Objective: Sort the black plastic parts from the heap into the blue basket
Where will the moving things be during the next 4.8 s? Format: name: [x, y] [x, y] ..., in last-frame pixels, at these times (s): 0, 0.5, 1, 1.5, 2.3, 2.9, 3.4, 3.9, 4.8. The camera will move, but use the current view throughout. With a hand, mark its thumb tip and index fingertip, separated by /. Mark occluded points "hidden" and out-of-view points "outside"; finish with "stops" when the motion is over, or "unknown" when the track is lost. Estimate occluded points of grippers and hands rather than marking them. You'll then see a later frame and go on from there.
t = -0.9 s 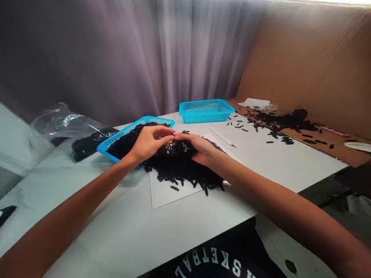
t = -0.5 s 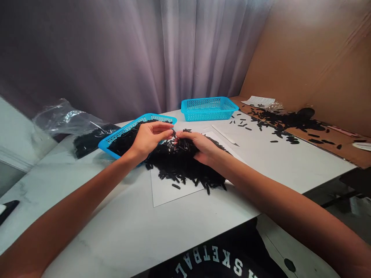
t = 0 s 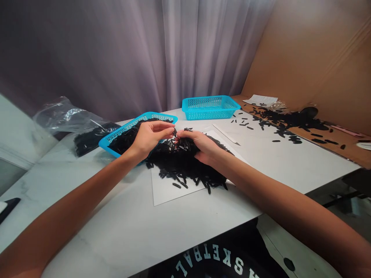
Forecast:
left hand: [178, 129]/[175, 126] [177, 129]/[174, 127] [176, 128]/[173, 125] [177, 129]/[172, 126] [176, 129]/[170, 127] [176, 130]/[169, 128] [177, 127]/[175, 129] [167, 139]/[178, 139] [181, 135]/[175, 133]

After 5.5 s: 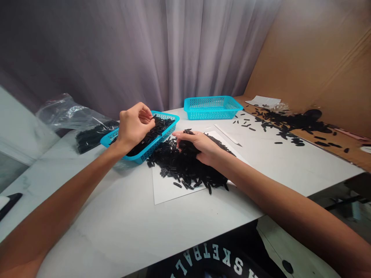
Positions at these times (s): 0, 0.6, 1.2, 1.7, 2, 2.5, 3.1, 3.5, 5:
left hand: [157, 121]/[153, 117] [167, 137]/[169, 136] [171, 142]/[173, 144] [181, 134]/[181, 129] [179, 137]/[181, 135] [176, 133]/[175, 124] [176, 134]/[177, 133] [174, 131]/[175, 133] [172, 133]/[171, 135]
right hand: [173, 135]/[179, 140] [174, 135]/[178, 140] [173, 135]/[180, 142] [170, 149]/[172, 147] [171, 147]/[175, 147] [175, 132]/[177, 135] [179, 130]/[179, 133] [178, 129]/[179, 135] [221, 138]/[229, 136]

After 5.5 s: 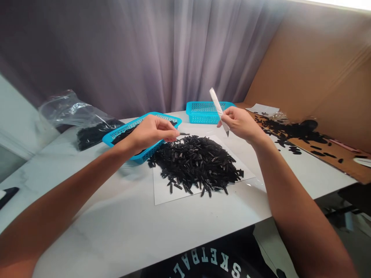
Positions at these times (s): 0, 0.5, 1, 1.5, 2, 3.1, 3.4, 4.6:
white craft knife: [219, 110] [204, 112] [211, 109] [228, 110] [225, 141] stops
handful of black plastic parts: hidden hidden hidden hidden hidden [189, 148] [189, 148] [197, 143]
left hand: [178, 137]/[178, 138] [183, 137]/[182, 139] [188, 139]/[187, 141] [192, 180]/[198, 148] [190, 159]/[196, 154] [182, 138]/[191, 132] [183, 134]/[184, 125] [181, 128]/[182, 129]
right hand: [221, 118]/[222, 121] [187, 133]/[189, 133] [189, 137]/[189, 140] [217, 117]/[215, 118] [218, 137]/[216, 133] [182, 136]/[183, 133] [180, 135]/[180, 137] [185, 130]/[186, 133]

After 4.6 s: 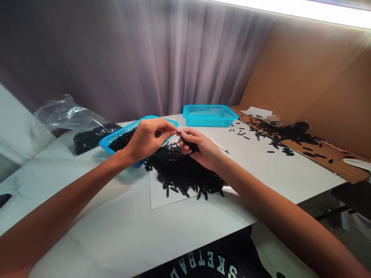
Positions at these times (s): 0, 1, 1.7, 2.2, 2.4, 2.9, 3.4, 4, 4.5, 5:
left hand: [177, 132]/[177, 132] [171, 135]/[177, 133] [176, 137]/[174, 136] [171, 132]/[167, 134] [157, 121]/[153, 120] [177, 143]/[178, 141] [176, 133]/[175, 133] [174, 133]/[176, 132] [172, 135]/[173, 135] [174, 138]/[174, 138]
right hand: [180, 133]/[181, 137] [180, 132]/[179, 134] [180, 131]/[182, 139] [179, 132]/[179, 139] [178, 136]/[176, 139] [175, 140]/[175, 143] [178, 134]/[177, 138] [181, 134]/[181, 135] [180, 131]/[179, 139] [181, 131]/[182, 140]

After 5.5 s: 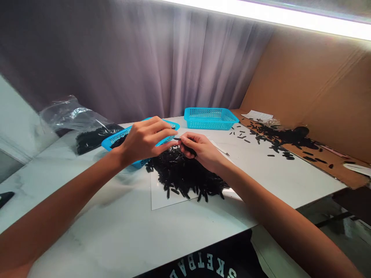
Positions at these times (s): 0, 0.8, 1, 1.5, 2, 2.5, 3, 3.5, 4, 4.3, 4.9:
left hand: [174, 142]/[176, 136] [174, 143]/[178, 138] [179, 147]/[181, 149] [176, 139]/[175, 139] [173, 138]/[177, 139] [174, 137]/[175, 141] [179, 143]/[178, 136] [167, 130]/[167, 119] [175, 146]/[174, 146] [174, 142]/[175, 141] [175, 141]/[176, 139]
right hand: [179, 136]/[181, 145] [182, 136]/[179, 143] [180, 138]/[180, 147] [179, 138]/[181, 143] [181, 138]/[182, 142] [182, 137]/[185, 147] [182, 137]/[185, 146] [187, 137]/[181, 137] [181, 144]/[177, 140] [178, 144]/[179, 146] [179, 141]/[183, 144]

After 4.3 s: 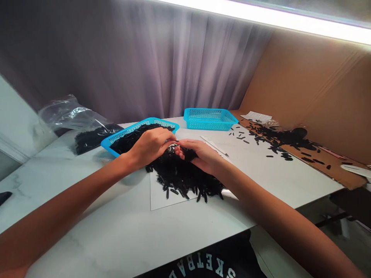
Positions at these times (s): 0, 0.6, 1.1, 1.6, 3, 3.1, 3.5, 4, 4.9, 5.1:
left hand: [174, 142]/[175, 142] [175, 141]/[176, 139] [175, 140]/[175, 140] [174, 141]/[177, 139] [177, 150]/[179, 148] [179, 151]/[180, 149] [178, 146]/[179, 145] [176, 142]/[175, 140] stops
right hand: [178, 144]/[179, 146] [179, 141]/[183, 145] [180, 140]/[183, 145] [181, 139]/[184, 144] [178, 142]/[180, 148] [178, 142]/[179, 149] [178, 141]/[179, 148] [180, 139]/[186, 145] [181, 137]/[185, 144] [182, 135]/[186, 143]

